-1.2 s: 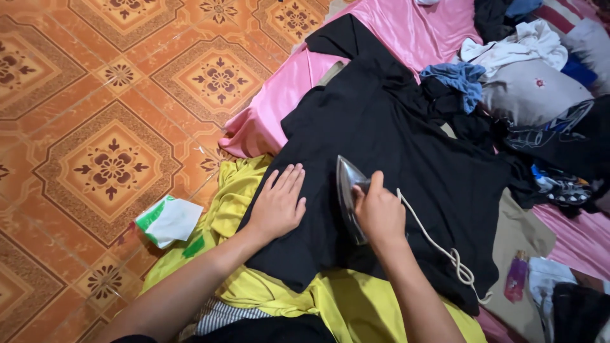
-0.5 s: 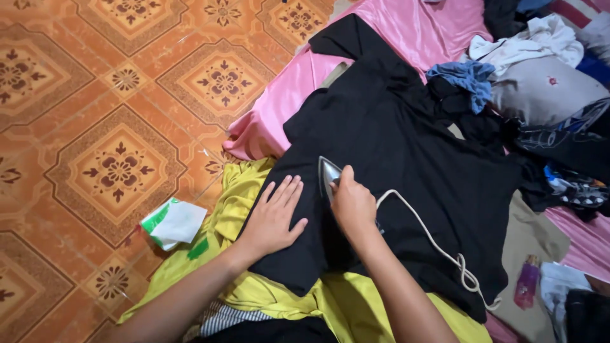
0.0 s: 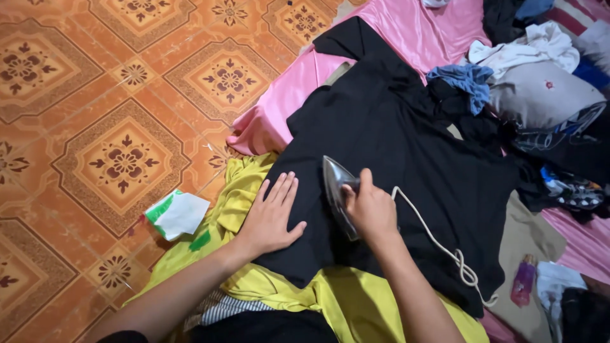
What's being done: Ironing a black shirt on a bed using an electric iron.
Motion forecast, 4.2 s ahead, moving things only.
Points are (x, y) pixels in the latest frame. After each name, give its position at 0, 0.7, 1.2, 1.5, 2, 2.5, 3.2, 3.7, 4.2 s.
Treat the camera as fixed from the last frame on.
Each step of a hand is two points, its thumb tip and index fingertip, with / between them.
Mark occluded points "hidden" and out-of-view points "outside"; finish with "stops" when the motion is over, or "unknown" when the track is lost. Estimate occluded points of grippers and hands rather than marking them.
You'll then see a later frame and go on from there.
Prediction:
silver electric iron: (346, 197) (349, 211) (351, 180) (348, 176) (348, 175) (368, 156) (361, 142) (364, 145) (367, 151)
left hand: (302, 223)/(294, 179) (303, 224)/(292, 178) (318, 203)/(308, 165) (316, 205)/(310, 167) (316, 206)/(309, 168) (326, 135)/(329, 111) (331, 131)/(331, 105) stops
right hand: (345, 186)/(362, 178) (335, 206)/(346, 199) (345, 164)/(361, 162) (338, 159)/(351, 158) (340, 160)/(354, 159) (372, 143)/(392, 136) (360, 124)/(377, 119) (365, 124)/(382, 120) (367, 127)/(385, 123)

